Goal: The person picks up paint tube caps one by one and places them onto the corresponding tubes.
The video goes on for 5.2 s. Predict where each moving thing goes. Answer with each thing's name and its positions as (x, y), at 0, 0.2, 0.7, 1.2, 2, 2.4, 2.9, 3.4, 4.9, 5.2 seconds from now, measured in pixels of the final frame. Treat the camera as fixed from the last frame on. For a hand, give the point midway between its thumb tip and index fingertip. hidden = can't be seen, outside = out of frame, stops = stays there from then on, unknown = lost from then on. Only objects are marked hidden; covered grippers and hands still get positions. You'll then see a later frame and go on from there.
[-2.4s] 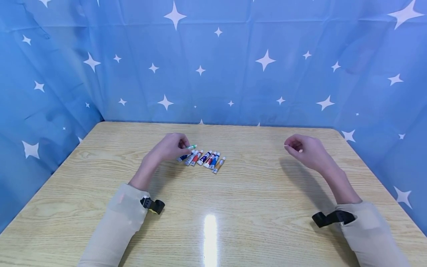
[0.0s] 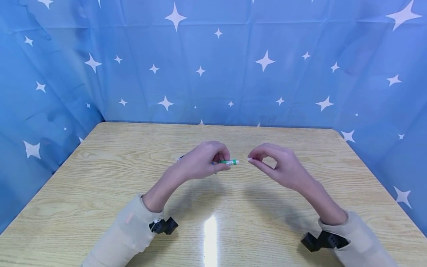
green paint tube: (228, 162) (229, 163) (232, 164) (233, 165) (235, 167) (235, 165) (234, 163) (236, 164) stops
left hand: (233, 166) (234, 167) (238, 168) (238, 169) (242, 170) (242, 170) (241, 166) (243, 169) stops

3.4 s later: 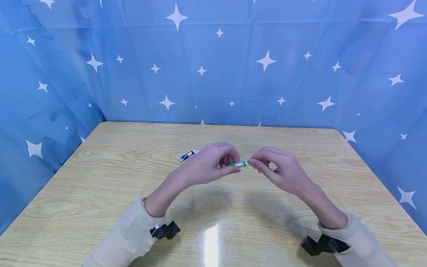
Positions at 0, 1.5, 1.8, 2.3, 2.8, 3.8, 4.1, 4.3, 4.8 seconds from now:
green paint tube: (237, 164) (237, 162) (239, 163) (241, 164) (239, 158) (220, 144) (213, 141) (208, 139) (199, 138)
small white tube cap: (250, 162) (249, 159) (250, 160) (251, 161) (251, 157) (229, 139) (221, 136) (216, 135) (205, 134)
left hand: (243, 168) (244, 166) (246, 168) (249, 170) (248, 163) (228, 147) (220, 145) (216, 143) (206, 143)
right hand: (257, 166) (256, 161) (256, 161) (257, 162) (257, 158) (261, 151) stops

